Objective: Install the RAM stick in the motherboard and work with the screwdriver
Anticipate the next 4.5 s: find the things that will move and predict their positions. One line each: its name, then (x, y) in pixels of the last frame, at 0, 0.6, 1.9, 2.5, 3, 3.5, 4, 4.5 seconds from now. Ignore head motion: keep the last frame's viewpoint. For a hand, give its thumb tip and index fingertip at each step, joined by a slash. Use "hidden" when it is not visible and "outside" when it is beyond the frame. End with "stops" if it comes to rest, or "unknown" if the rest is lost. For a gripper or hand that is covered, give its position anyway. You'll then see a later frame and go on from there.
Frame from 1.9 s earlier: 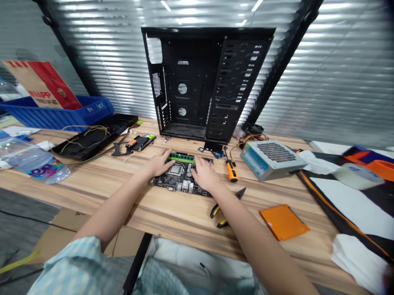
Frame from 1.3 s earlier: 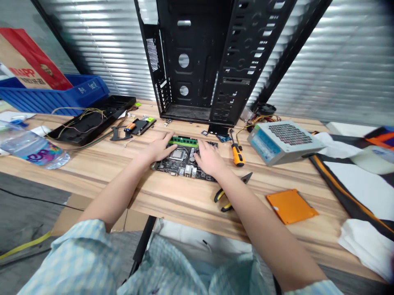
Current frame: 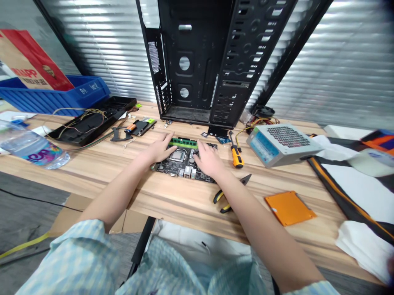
left hand: (177, 146)/(173, 132) (177, 147)/(173, 131) (177, 147)/(169, 130) (177, 146)/(170, 129) (186, 181)/(195, 147) (190, 166)/(195, 142) (183, 152)/(192, 141) (190, 160)/(198, 150)
right hand: (196, 154)/(198, 141) (195, 155)/(197, 141) (195, 155)/(197, 141) (196, 154)/(197, 141) (196, 152)/(195, 139) (199, 146)/(196, 135) (226, 145)/(232, 142) (237, 149)/(234, 150)

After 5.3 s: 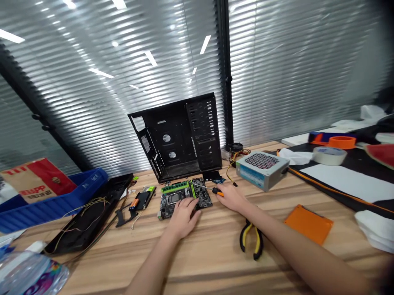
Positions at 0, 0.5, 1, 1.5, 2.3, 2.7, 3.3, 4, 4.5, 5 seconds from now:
yellow and black pliers: (251, 232) (251, 232) (251, 232) (251, 232) (253, 233) (247, 218) stops
left hand: (199, 211)/(200, 200) (199, 213)/(200, 201) (200, 214)/(200, 201) (209, 220)/(212, 206) (257, 264)/(260, 250) (251, 252)/(252, 230) (244, 251)/(249, 230) stops
right hand: (219, 193)/(219, 191) (219, 197)/(220, 196) (219, 197)/(219, 195) (219, 197)/(219, 195) (219, 196)/(220, 195) (213, 198)/(215, 195) stops

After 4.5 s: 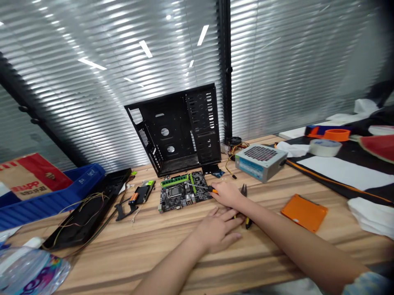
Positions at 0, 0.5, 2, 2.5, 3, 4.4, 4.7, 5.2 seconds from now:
right hand: (211, 191)/(214, 189) (211, 191)/(214, 189) (209, 192)/(209, 186) (209, 193)/(208, 186) (209, 191)/(209, 184) (209, 188)/(207, 181) (209, 188)/(208, 182) (209, 186)/(208, 178)

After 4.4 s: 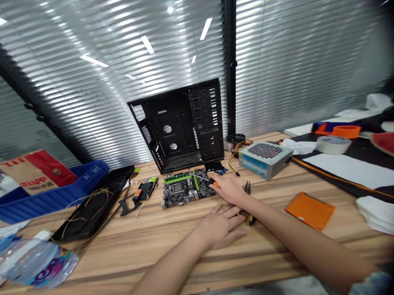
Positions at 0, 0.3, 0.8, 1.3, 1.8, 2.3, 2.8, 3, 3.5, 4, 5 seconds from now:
right hand: (211, 184)/(210, 178) (212, 184)/(211, 179) (212, 183)/(211, 175) (214, 180)/(211, 167) (211, 184)/(203, 177) (211, 183)/(204, 173) (213, 181)/(209, 168) (213, 181)/(207, 168) (213, 179)/(207, 167) (214, 179)/(209, 165) (214, 179)/(208, 168)

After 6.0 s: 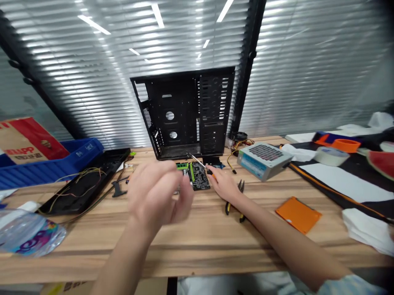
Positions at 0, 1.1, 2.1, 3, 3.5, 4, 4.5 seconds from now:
orange and black screwdriver: (208, 170) (202, 180) (202, 181) (200, 185) (198, 182) (195, 180) (196, 179)
left hand: (182, 180)/(183, 180) (181, 178)/(183, 172) (187, 181)/(188, 176) (199, 187)/(199, 181) (195, 185)/(197, 179) (193, 183)/(194, 176) (192, 182)/(195, 175)
right hand: (209, 175)/(205, 166) (203, 184)/(199, 176) (203, 185)/(199, 176) (200, 189)/(197, 178) (201, 190)/(198, 177) (202, 188)/(200, 175) (204, 184)/(204, 174)

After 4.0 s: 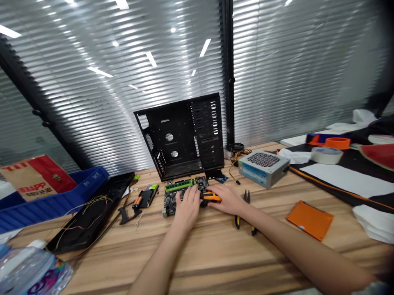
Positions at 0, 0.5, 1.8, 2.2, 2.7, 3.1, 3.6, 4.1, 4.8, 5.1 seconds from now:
left hand: (200, 199)/(200, 192) (199, 199)/(200, 191) (206, 200)/(203, 197) (200, 197)/(200, 195) (197, 197)/(201, 195) (203, 198)/(202, 194) (202, 199)/(205, 195) (201, 198)/(205, 194) (204, 198)/(206, 195) (204, 201)/(207, 198)
right hand: (210, 204)/(206, 190) (211, 199)/(209, 188) (212, 201)/(217, 199) (208, 203)/(208, 188) (206, 205)/(214, 197) (206, 205)/(215, 197) (207, 208)/(209, 192) (208, 208)/(206, 190) (209, 207)/(208, 192) (209, 210)/(207, 194)

